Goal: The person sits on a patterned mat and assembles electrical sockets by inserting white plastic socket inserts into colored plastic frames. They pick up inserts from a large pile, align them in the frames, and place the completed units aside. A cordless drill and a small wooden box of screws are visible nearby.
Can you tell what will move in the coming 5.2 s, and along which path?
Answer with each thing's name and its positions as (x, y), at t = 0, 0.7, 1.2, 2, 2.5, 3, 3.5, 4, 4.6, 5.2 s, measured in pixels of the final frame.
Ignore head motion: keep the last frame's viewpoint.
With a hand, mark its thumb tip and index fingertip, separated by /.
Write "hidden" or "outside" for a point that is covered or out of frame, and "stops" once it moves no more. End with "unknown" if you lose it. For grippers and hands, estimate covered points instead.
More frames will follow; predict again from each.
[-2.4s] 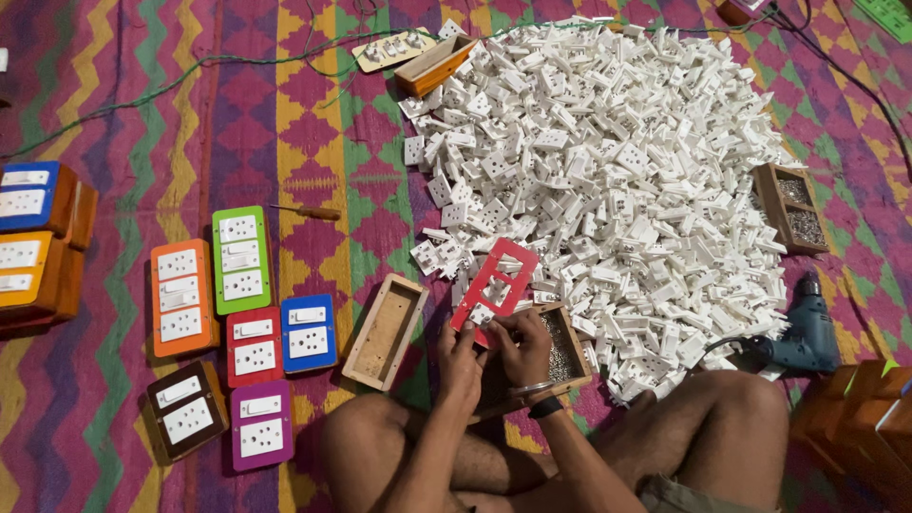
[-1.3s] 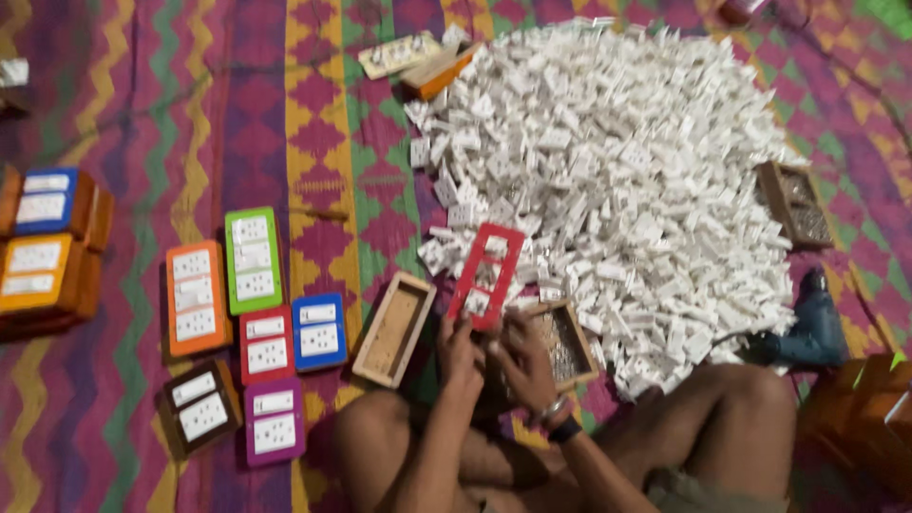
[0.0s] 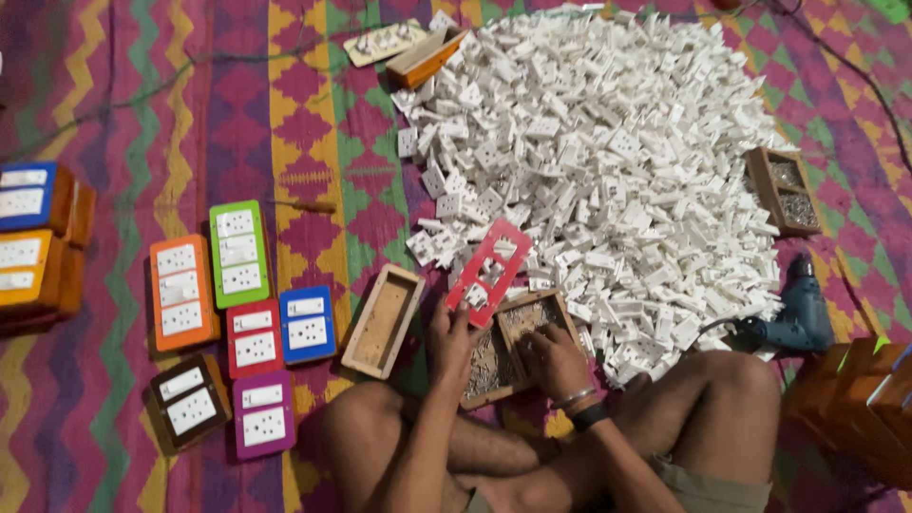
red plastic faceplate: (489, 272) (493, 273) (494, 275) (514, 278) (513, 272) (513, 277) (510, 279) stops
white socket insert: (475, 296) (480, 296) (480, 298) (492, 305) hidden hidden hidden hidden hidden (490, 298)
left hand: (462, 301)/(463, 289) (467, 300)/(470, 290) (469, 301)/(471, 290) (486, 309)/(481, 295) (487, 300)/(484, 288) (489, 311)/(485, 294) (489, 308)/(487, 292) (491, 308)/(487, 293) (487, 307)/(483, 289) (480, 301)/(477, 289)
right hand: (526, 352)/(521, 337) (527, 356)/(520, 347) (530, 338)/(531, 335) (502, 299)/(509, 297) (496, 298)/(502, 293) (497, 293)/(511, 298) (499, 294)/(505, 293) (506, 284)/(512, 286) (498, 293)/(504, 292) (535, 298)/(534, 294)

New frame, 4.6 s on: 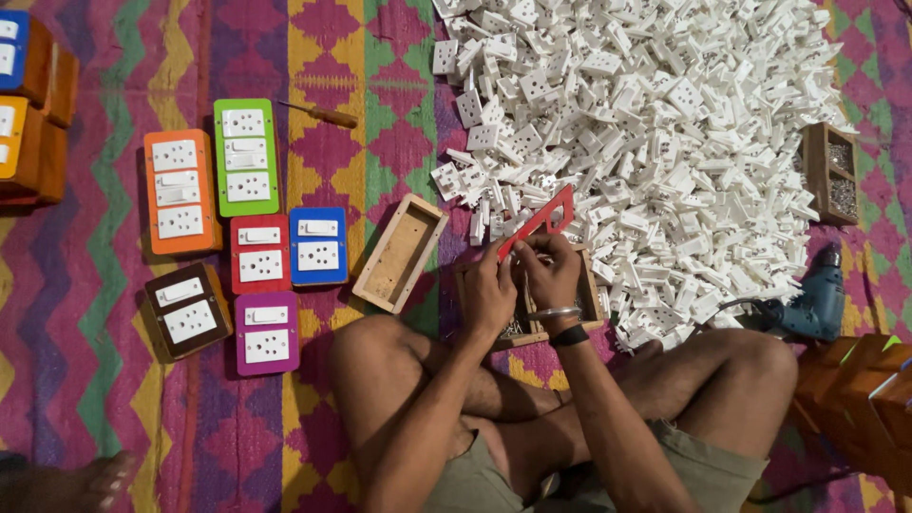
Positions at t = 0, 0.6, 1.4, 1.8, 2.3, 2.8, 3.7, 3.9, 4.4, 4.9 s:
right hand: (519, 244)/(525, 243) (556, 255)/(556, 251) (542, 315)/(542, 308) (539, 249)/(538, 242) (526, 248)/(529, 244) (523, 247)/(527, 246) (528, 243)/(530, 242) (525, 245)/(531, 247) (538, 232)/(540, 235) (543, 237)/(555, 238)

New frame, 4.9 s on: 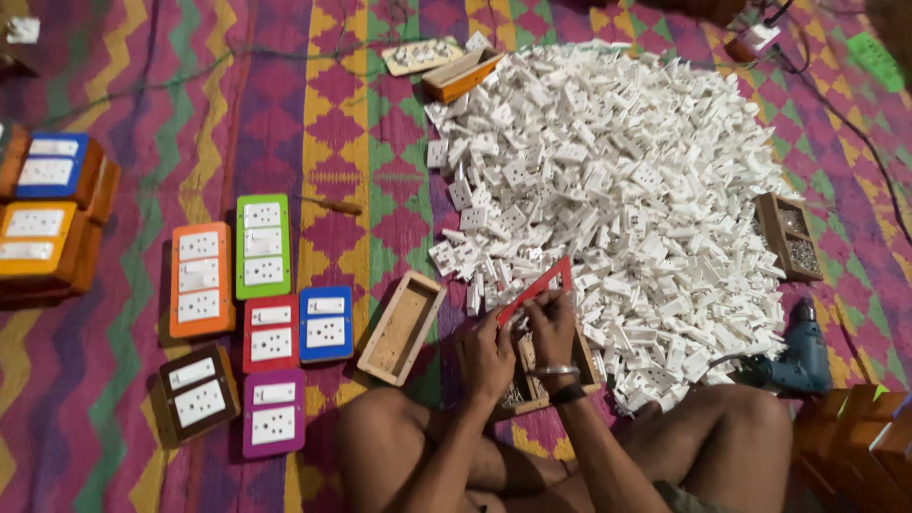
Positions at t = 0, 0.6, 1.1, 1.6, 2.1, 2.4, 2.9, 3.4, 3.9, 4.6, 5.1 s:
red plastic faceplate: (534, 294) (536, 291) (539, 289) (563, 307) (531, 317) (427, 286) (430, 282) (451, 287) (506, 303) (512, 318) (509, 310)
white socket insert: hidden hidden hidden (540, 320) (502, 341) (428, 325) (430, 320) (440, 324) (480, 333) hidden hidden
white switch insert: hidden hidden hidden hidden hidden hidden hidden hidden (539, 325) (496, 323) (494, 317)
left hand: (506, 324)/(507, 306) (512, 325)/(513, 303) (513, 320)/(515, 299) (520, 330)/(534, 313) (509, 360)/(484, 298) (459, 320)/(403, 293) (458, 318)/(407, 296) (466, 323)/(419, 287) (488, 348)/(462, 295) (477, 351)/(478, 301) (475, 348)/(475, 295)
right hand: (528, 302)/(540, 302) (523, 309)/(541, 305) (529, 305)/(539, 305) (568, 298)/(555, 307) (531, 340)/(527, 351) (533, 283)/(535, 270) (530, 262)/(525, 268) (504, 264)/(516, 237) (538, 331)/(550, 309) (501, 331)/(508, 321) (499, 309)/(510, 309)

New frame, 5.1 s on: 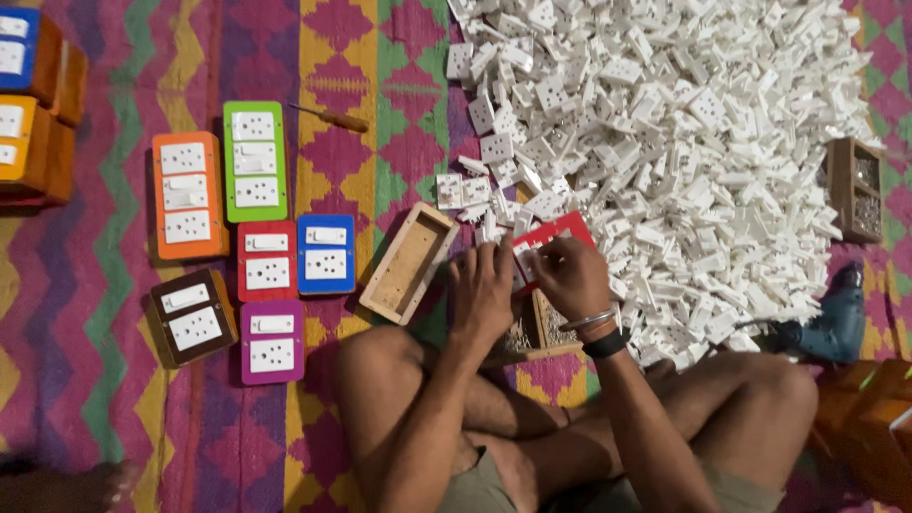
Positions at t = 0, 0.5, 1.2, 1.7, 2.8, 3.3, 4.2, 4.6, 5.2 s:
red plastic faceplate: (542, 255) (548, 268) (545, 274) (548, 280) (551, 286) (538, 269) (530, 267) stops
white socket insert: hidden hidden hidden hidden (527, 298) (514, 283) (509, 282) stops
white switch insert: (524, 261) (532, 274) (533, 276) (539, 281) (542, 289) (529, 272) (523, 270) stops
white switch insert: hidden hidden hidden hidden (556, 281) (544, 265) (536, 263) stops
left hand: (497, 290)/(506, 234) (513, 295)/(513, 241) (506, 298)/(514, 246) (513, 307)/(518, 260) (512, 314)/(527, 258) (517, 301)/(509, 245) (511, 299)/(501, 242) (513, 295)/(501, 242) (506, 298)/(495, 241)
right hand: (531, 254)/(544, 255) (467, 160)/(470, 147) (503, 179)/(502, 166) (499, 174)/(507, 163) (559, 290)/(564, 282) (570, 291)/(574, 282) (521, 344)/(518, 328) (508, 346)/(504, 326) (547, 329)/(545, 342)

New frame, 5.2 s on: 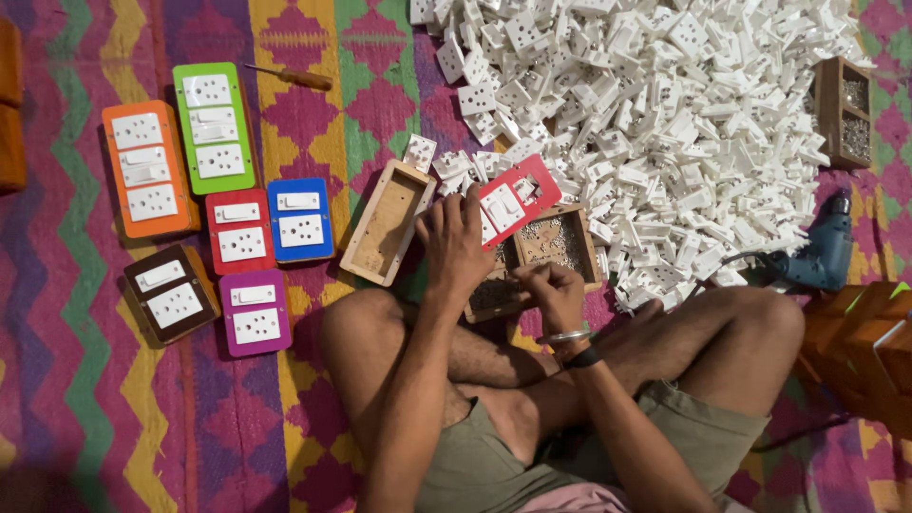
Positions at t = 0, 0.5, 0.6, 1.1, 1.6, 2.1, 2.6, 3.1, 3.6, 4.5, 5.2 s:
right hand: (531, 272)/(529, 286) (533, 259)/(516, 252) (540, 251)/(525, 241) (533, 220)/(532, 219) (525, 216)/(536, 218) (528, 221)/(535, 223) (516, 218)/(523, 223) (496, 287)/(488, 281) (520, 234)/(512, 233) (510, 219)/(515, 222) (501, 222)/(506, 218)

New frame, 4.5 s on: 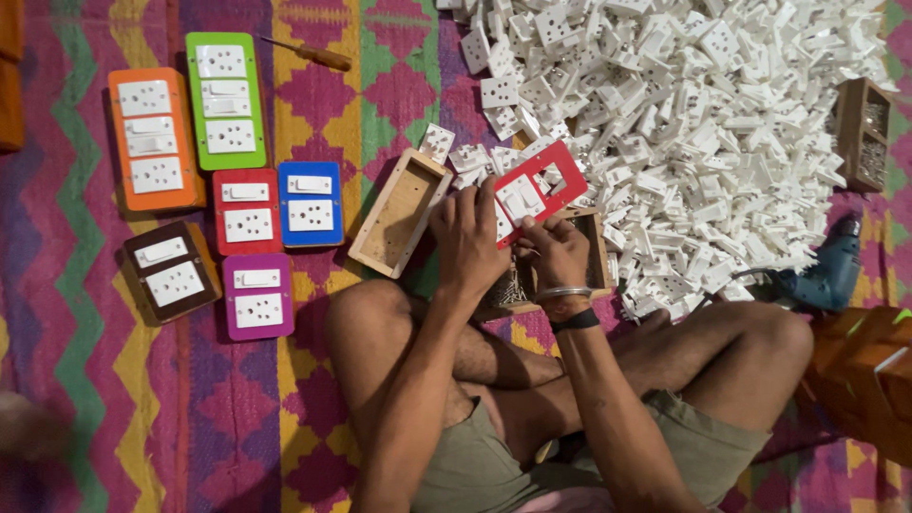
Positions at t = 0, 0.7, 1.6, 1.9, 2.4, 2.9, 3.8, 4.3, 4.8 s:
red plastic faceplate: (524, 198) (526, 197) (518, 193) (510, 198) (518, 205) (528, 215) (516, 208) (527, 216) (529, 230)
white switch insert: (513, 202) (513, 203) (506, 198) (502, 204) (511, 210) (521, 218) (509, 212) (521, 221) (523, 231)
white switch insert: (527, 194) (527, 194) (521, 190) (514, 196) (525, 203) (535, 212) (522, 205) (534, 219) (537, 227)
left hand: (502, 238)/(490, 179) (498, 237)/(490, 178) (491, 231)/(482, 176) (490, 229)/(476, 178) (495, 235)/(489, 179) (492, 243)/(505, 185) (492, 234)/(488, 182) (489, 238)/(506, 185) (486, 234)/(512, 192)
right hand: (531, 221)/(536, 225) (522, 224)/(527, 220) (514, 221)/(515, 222) (497, 291)/(497, 268) (519, 265)/(519, 258) (541, 197)/(540, 192) (505, 291)/(496, 278) (531, 207)/(533, 202) (528, 210)/(535, 188)

